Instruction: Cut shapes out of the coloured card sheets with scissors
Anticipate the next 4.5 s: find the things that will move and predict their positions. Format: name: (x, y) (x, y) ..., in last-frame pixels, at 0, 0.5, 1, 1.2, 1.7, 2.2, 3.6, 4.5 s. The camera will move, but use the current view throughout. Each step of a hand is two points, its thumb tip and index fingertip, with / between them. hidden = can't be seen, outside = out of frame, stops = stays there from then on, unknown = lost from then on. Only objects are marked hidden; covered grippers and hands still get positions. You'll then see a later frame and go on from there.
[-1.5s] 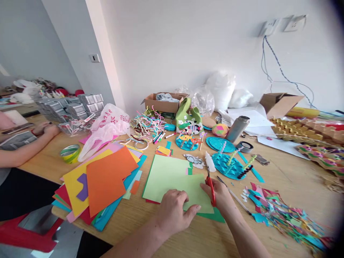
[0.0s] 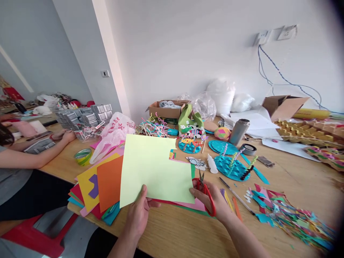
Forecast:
light green card sheet: (153, 172) (154, 173) (145, 172) (126, 165) (143, 169) (150, 167) (146, 158) (149, 158)
red-handled scissors: (204, 191) (203, 192) (224, 182) (226, 185) (202, 194) (204, 194) (196, 198) (197, 197)
left hand: (148, 184)/(150, 179) (150, 188)/(150, 187) (138, 184)/(136, 181) (129, 182)/(125, 175) (144, 184)/(140, 180) (149, 184)/(149, 181) (162, 170)/(159, 167) (163, 172)/(163, 170)
right hand: (189, 190)/(195, 192) (189, 192)/(194, 192) (211, 174)/(212, 177) (211, 176)/(212, 180) (189, 187)/(187, 191) (187, 190)/(193, 192) (184, 187)/(187, 203) (186, 185)/(188, 202)

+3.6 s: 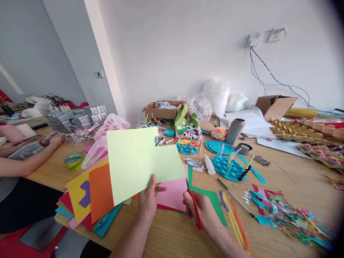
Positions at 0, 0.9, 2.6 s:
light green card sheet: (141, 162) (144, 162) (181, 192)
red-handled scissors: (193, 203) (195, 201) (227, 189)
left hand: (157, 174)/(155, 171) (159, 176)/(159, 173) (166, 191)/(169, 184)
right hand: (182, 191)/(185, 208) (183, 190)/(186, 207) (207, 182)/(208, 185)

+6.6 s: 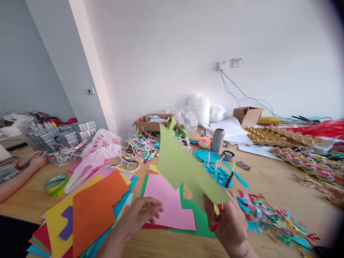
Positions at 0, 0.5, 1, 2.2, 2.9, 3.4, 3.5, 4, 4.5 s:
light green card sheet: (184, 168) (136, 244) (151, 206) (169, 195) (172, 206) (166, 206) (164, 206) (166, 197) (158, 170)
red-handled scissors: (218, 217) (184, 247) (198, 204) (215, 200) (217, 199) (205, 198) (205, 199) (210, 197) (208, 194)
left hand: (160, 205)/(164, 206) (126, 186)/(131, 208) (127, 192)/(135, 184) (144, 205)/(151, 194) (115, 182)/(141, 185) (140, 187)/(141, 175) (140, 193)/(145, 184) (143, 190)/(150, 187) (144, 176)/(148, 172)
right hand: (209, 199)/(208, 205) (190, 254)/(169, 248) (190, 195)/(181, 199) (197, 190)/(204, 200) (200, 188)/(207, 201) (190, 192)/(195, 199) (190, 193)/(195, 199) (193, 192)/(199, 200) (201, 183)/(195, 184)

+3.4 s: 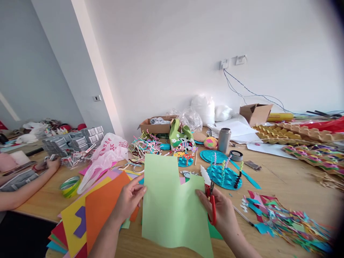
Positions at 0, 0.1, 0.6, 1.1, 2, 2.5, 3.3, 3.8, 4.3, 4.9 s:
light green card sheet: (173, 206) (170, 206) (173, 197) (163, 170) (156, 170) stops
red-handled scissors: (211, 199) (212, 199) (217, 197) (215, 194) (203, 208) stops
left hand: (147, 188)/(148, 176) (147, 193)/(152, 184) (150, 190)/(157, 187) (151, 177)/(154, 173) (145, 178)/(146, 175) stops
right hand: (196, 192)/(202, 199) (196, 193)/(201, 199) (199, 192)/(206, 200) (207, 183)/(201, 185) (188, 197)/(195, 212) stops

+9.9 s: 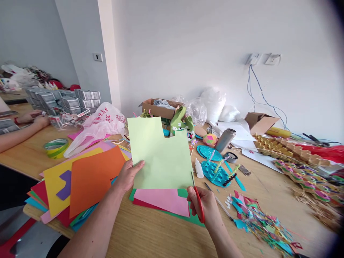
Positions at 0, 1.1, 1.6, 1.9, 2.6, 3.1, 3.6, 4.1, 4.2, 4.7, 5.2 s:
light green card sheet: (159, 156) (159, 158) (161, 160) (161, 160) (161, 160) (162, 160) (160, 160) (161, 161) stops

